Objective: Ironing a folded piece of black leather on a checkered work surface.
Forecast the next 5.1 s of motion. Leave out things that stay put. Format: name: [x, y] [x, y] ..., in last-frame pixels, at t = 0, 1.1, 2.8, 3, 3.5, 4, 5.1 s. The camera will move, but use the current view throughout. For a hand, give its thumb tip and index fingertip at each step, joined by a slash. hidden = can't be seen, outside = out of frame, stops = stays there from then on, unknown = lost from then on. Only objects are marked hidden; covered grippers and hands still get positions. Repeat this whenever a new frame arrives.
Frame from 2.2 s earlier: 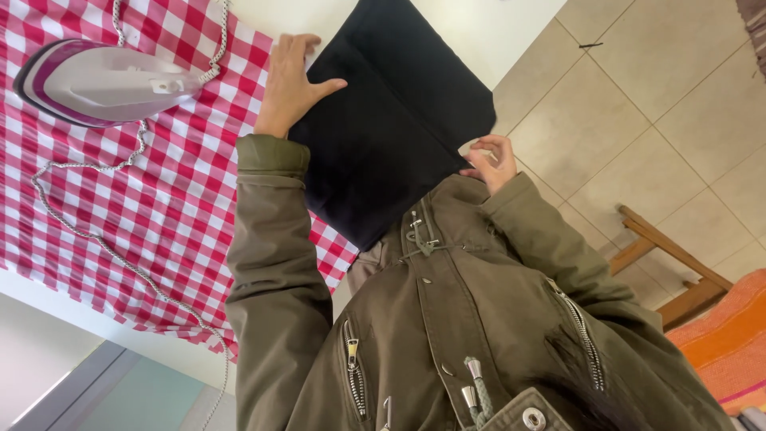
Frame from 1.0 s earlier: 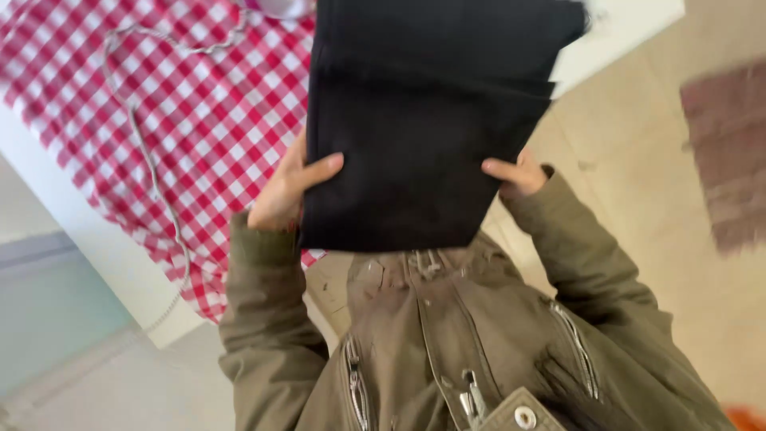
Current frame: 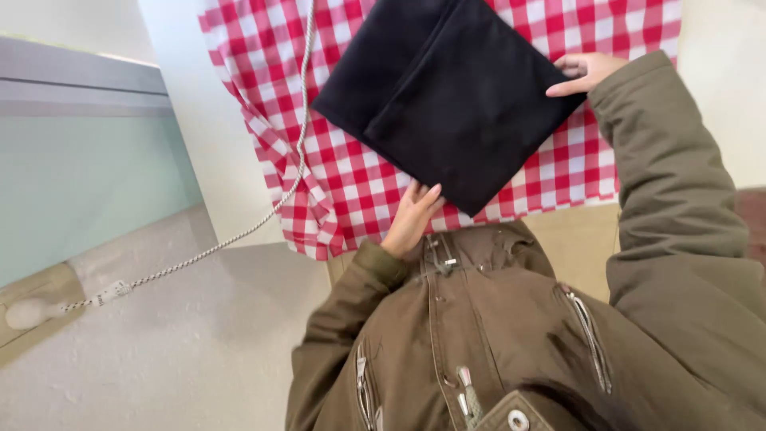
folded black leather piece: [448, 98] [405, 66] [405, 66] [405, 66] [405, 66] [405, 66] [394, 84]
left hand: [435, 186]/[432, 164] [406, 155]/[371, 120] [328, 135]/[317, 129] [331, 133]/[323, 126] [400, 136]/[385, 98] [320, 142]/[299, 111] [364, 125]/[365, 112]
right hand: [549, 91]/[543, 75] [428, 91]/[413, 39] unknown

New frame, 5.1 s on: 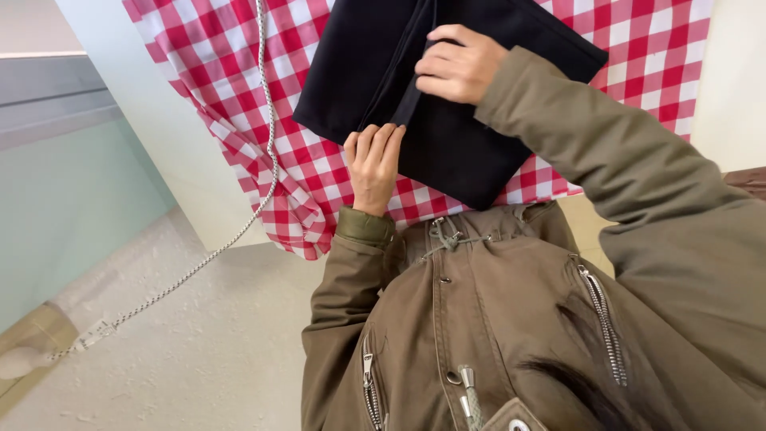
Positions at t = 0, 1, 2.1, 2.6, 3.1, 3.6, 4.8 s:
folded black leather piece: [440, 105] [439, 83] [434, 86] [431, 82] [431, 74] [430, 74] [390, 89]
left hand: [395, 136]/[396, 124] [388, 153]/[401, 134] [393, 148]/[390, 132] [407, 150]/[398, 142] [361, 134]/[315, 119] [394, 141]/[360, 118] [448, 48]/[410, 29]
right hand: [432, 82]/[424, 81] [472, 28]/[456, 16] [452, 4]/[453, 5] unknown

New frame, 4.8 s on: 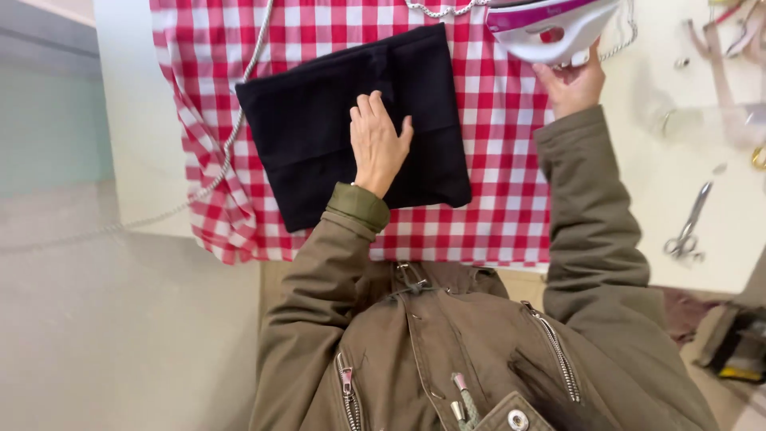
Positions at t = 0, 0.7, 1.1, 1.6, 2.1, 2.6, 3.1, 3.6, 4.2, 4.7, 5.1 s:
folded black leather piece: [349, 132] [389, 131] [386, 131] [387, 130] [385, 127] [383, 123] [381, 120] [381, 120] [383, 123] [356, 130] [345, 131]
white and purple steam iron: [553, 24] [481, 102] [475, 105] [475, 129] [473, 145] [472, 136] [459, 90] [459, 78] [469, 143] [540, 105] [551, 59]
left hand: [403, 117]/[378, 92] [386, 109]/[384, 110] [414, 136]/[401, 113] [404, 155]/[411, 145] [392, 161]/[382, 154] [397, 104]/[385, 89] [396, 102]/[388, 99] [396, 99]/[388, 99] [377, 98]/[370, 100] [311, 133]/[307, 130] [315, 145]/[307, 130]
right hand: [536, 61]/[572, 24] [482, 122]/[499, 95] [466, 127]/[482, 102] [467, 154]/[483, 133] [466, 178]/[481, 158] [460, 164]/[481, 146] [451, 108]/[474, 86] [454, 97]/[477, 74] [459, 170]/[479, 154] [552, 117]/[562, 106] [551, 80]/[581, 51]

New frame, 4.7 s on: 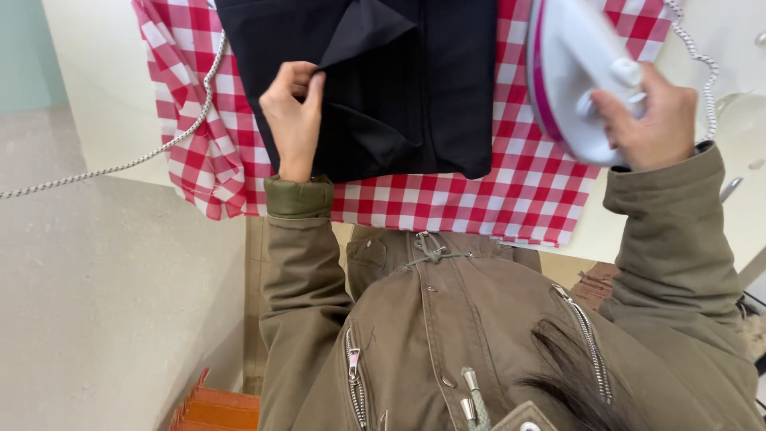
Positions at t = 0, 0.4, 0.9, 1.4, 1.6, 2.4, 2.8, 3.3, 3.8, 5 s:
folded black leather piece: [369, 74] [351, 75] [353, 56] [337, 38] [342, 54] [347, 91] [351, 89] [312, 73] [287, 22] outside
white and purple steam iron: [584, 74] [600, 23] [572, 22] [572, 22] [572, 22] [572, 22] [572, 22] [572, 22] [572, 22] [381, 141]
left hand: [317, 69]/[313, 65] [320, 85]/[313, 65] [344, 15]/outside outside outside [256, 9]/outside [269, 31]/[277, 14] outside [251, 108]/[244, 84] [300, 120]/[294, 83]
right hand: [595, 90]/[604, 80] [596, 48]/[634, 19] [506, 108]/[536, 94] [327, 126]/[324, 100] [294, 146]/[290, 118] [292, 181]/[316, 160] [309, 153]/[323, 150] [403, 132]/[405, 97] [406, 83]/[405, 64] [388, 155]/[404, 133]

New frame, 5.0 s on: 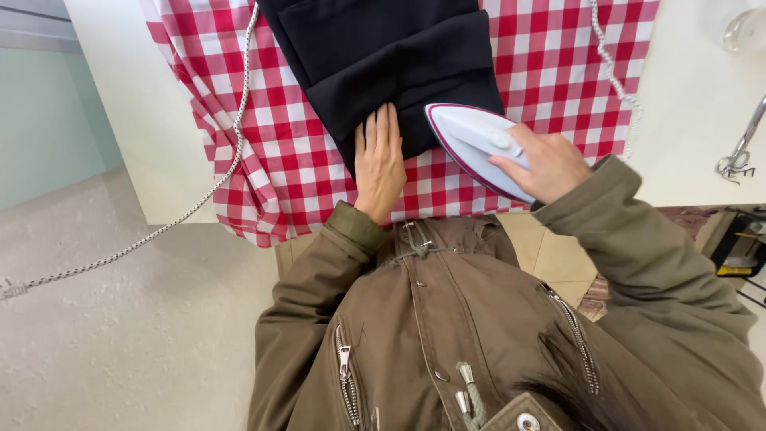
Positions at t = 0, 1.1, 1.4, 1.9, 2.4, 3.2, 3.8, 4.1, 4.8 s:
white and purple steam iron: [488, 148] [464, 113] [466, 105] [472, 97] [448, 134] [434, 131] [433, 133] [430, 121] [457, 113]
left hand: [395, 141]/[388, 108] [386, 104]/[393, 74] [432, 136]/[420, 98] [435, 137]/[422, 97] [391, 152]/[387, 110] [381, 160]/[379, 104] [383, 159]/[382, 105] [380, 159]/[381, 104] [376, 159]/[376, 105]
right hand: [496, 161]/[507, 134] [460, 111]/[481, 96] [463, 107]/[485, 92] [470, 103]/[495, 91] [449, 146]/[472, 130] [427, 143]/[447, 124] [421, 140]/[443, 125] [425, 134]/[449, 122] [456, 124]/[480, 114]

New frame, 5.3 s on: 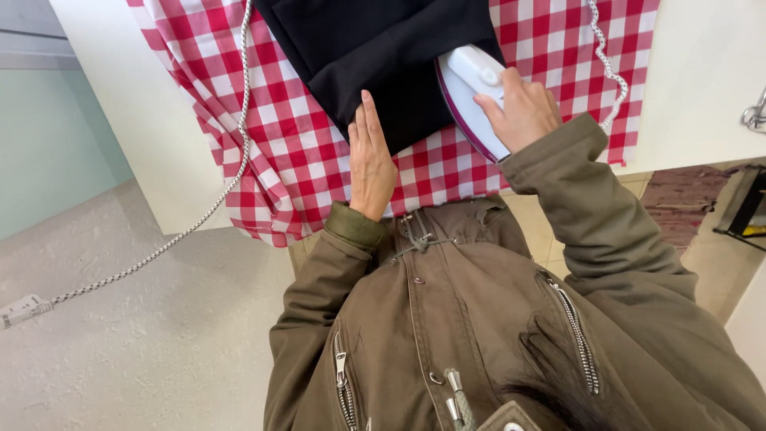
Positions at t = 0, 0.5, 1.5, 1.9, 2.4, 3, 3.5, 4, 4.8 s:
folded black leather piece: [383, 43] [383, 43] outside outside outside outside outside outside outside
white and purple steam iron: [479, 96] [573, 114] outside stops
left hand: [370, 150]/[364, 94] [370, 148]/[363, 92] [339, 88]/[323, 61] [317, 81]/[299, 45] outside outside outside outside outside
right hand: [475, 93]/[502, 81] [584, 111]/[593, 98] [589, 52]/[608, 52] outside outside outside outside outside [444, 21]/outside

